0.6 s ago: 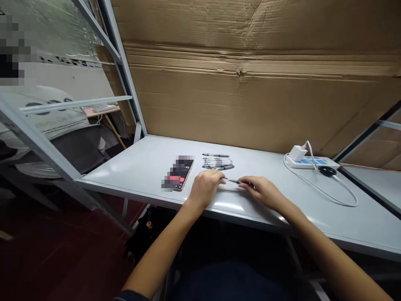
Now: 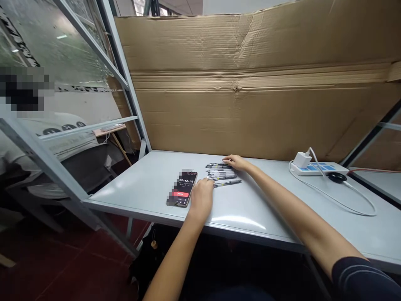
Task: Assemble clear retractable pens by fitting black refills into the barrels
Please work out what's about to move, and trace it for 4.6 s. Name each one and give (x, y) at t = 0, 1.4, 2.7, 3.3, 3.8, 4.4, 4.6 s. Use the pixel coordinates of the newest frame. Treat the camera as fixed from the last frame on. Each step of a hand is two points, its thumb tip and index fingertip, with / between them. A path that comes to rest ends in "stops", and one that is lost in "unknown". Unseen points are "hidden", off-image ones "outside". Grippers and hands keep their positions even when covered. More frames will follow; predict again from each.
clear retractable pen body: (226, 183) (248, 206) (251, 206) (254, 207) (253, 204) (262, 201) (262, 202)
left hand: (211, 186)/(214, 188) (232, 209)/(242, 211) (237, 207)/(240, 212) (241, 208)/(242, 211) (246, 207)/(242, 209) (262, 203)/(260, 203) (263, 203)/(260, 202)
right hand: (222, 164)/(222, 163) (270, 212)/(269, 216) (270, 209)/(276, 221) (274, 208)/(270, 210) (273, 209)/(268, 210) (275, 205)/(271, 207) (273, 211)/(268, 205)

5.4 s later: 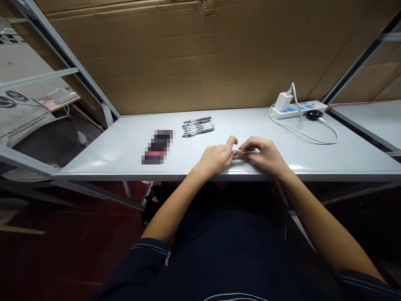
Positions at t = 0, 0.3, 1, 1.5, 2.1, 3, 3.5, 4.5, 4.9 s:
clear retractable pen body: (236, 151) (233, 149) (232, 148) (229, 147) (212, 152) (194, 137) (201, 137) (190, 144) (190, 144)
black pen refill: hidden hidden hidden hidden hidden hidden (220, 133) (224, 143) (224, 143)
left hand: (234, 153)/(234, 146) (226, 149)/(231, 150) (232, 150)/(230, 147) (230, 148)/(226, 150) (233, 149)/(225, 153) (219, 141)/(209, 139) (217, 136)/(216, 135) (211, 146)/(196, 109) (222, 152)/(212, 117)
right hand: (240, 153)/(239, 152) (239, 150)/(237, 157) (240, 149)/(237, 148) (243, 146)/(240, 146) (242, 148)/(239, 148) (243, 146)/(240, 146) (242, 146)/(240, 146) (246, 139)/(260, 118) (243, 124)/(244, 110)

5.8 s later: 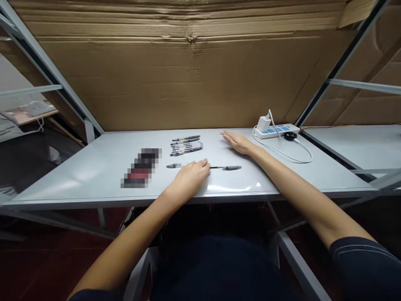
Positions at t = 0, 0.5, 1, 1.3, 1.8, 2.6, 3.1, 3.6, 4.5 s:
grey pen grip section: (232, 168) (232, 168) (232, 168) (232, 168) (232, 168) (232, 168) (232, 168) (227, 174) (229, 175)
black pen refill: (214, 168) (214, 168) (222, 174) (224, 176) (225, 178) (232, 181) (225, 177) (217, 173) (220, 176)
small metal spring: (230, 155) (232, 164) (233, 174) (232, 177) (232, 179) (235, 181) (230, 177) hidden hidden
left hand: (205, 174)/(209, 170) (199, 175)/(211, 171) (209, 184)/(223, 176) (212, 186)/(225, 177) (213, 187)/(225, 179) (224, 189)/(236, 181) (225, 178)/(225, 178) (214, 176)/(214, 176) (208, 178)/(226, 173)
right hand: (225, 139)/(221, 135) (247, 163)/(239, 162) (240, 179)/(236, 177) (237, 179)/(236, 175) (237, 181)/(235, 178) (237, 184)/(237, 179) (237, 179)/(233, 172) (225, 178)/(220, 176) (228, 180)/(222, 177)

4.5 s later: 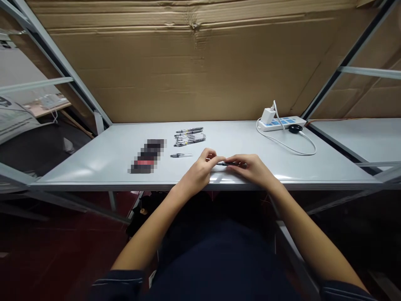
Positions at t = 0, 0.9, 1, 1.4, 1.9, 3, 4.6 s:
clear retractable pen body: (181, 156) (181, 156) (181, 156) (193, 157) (205, 158) (222, 166) (222, 166)
black pen refill: (220, 164) (221, 158) (222, 156) (223, 155) (221, 158) hidden hidden
left hand: (209, 166)/(226, 161) (216, 155)/(214, 144) (211, 152)/(209, 136) (189, 156)/(196, 157) (206, 158)/(212, 157) (222, 169)/(226, 164) (217, 168)/(223, 167)
right hand: (228, 168)/(221, 165) (229, 164)/(225, 161) (230, 163)/(225, 160) (230, 162)/(226, 160) (230, 164)/(224, 163) (230, 163)/(228, 171) (230, 165)/(233, 175)

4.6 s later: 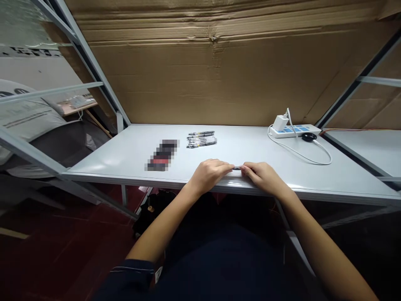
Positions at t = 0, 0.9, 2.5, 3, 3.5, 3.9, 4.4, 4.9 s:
clear retractable pen body: (233, 168) (198, 128) (200, 130) stops
clear retractable pen body: (202, 145) (202, 145) (196, 147) (217, 153) (247, 140) (243, 141) (244, 139) (244, 138)
left hand: (229, 170)/(234, 170) (226, 184)/(239, 180) (209, 167)/(200, 147) (212, 157)/(214, 150) (240, 146)/(242, 148) (244, 147)/(243, 155) (243, 143)/(241, 147) (245, 141)/(243, 143)
right hand: (241, 167)/(243, 178) (207, 122)/(205, 125) (214, 150)/(206, 144) (227, 148)/(224, 151) (251, 142)/(247, 146) (250, 144)/(246, 145) (251, 138)/(250, 143) (252, 138)/(251, 142)

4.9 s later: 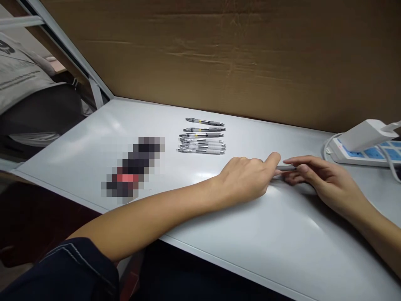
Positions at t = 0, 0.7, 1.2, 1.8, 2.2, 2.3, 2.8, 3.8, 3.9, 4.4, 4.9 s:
clear retractable pen body: (278, 168) (273, 171) (270, 179) (235, 192) (215, 193) (210, 193) (179, 195) stops
grey pen grip section: hidden hidden (293, 178) (277, 192) (283, 184) stops
black pen refill: hidden hidden hidden (254, 190) (229, 185) (229, 183) (223, 180) (223, 180) (223, 180) (230, 179) (244, 176)
small metal spring: hidden hidden hidden hidden (245, 187) (246, 182) (248, 181) (253, 179) (253, 179) (256, 178) (259, 178)
left hand: (276, 173)/(270, 169) (275, 176)/(266, 171) (269, 178)/(255, 184) (235, 192)/(230, 180) (208, 178)/(208, 182) (208, 179)/(207, 177) (210, 201)/(207, 168) (168, 193)/(158, 178) (168, 193)/(163, 194) (217, 180)/(225, 172) (223, 176)/(235, 178)
right hand: (293, 168)/(285, 169) (287, 176)/(282, 170) (290, 185)/(288, 181) (278, 195)/(265, 189) (285, 185)/(275, 180) (285, 185)/(275, 180) (255, 198)/(238, 183) (325, 160)/(322, 149) (322, 164)/(326, 162) (261, 183)/(248, 176) (267, 182)/(260, 183)

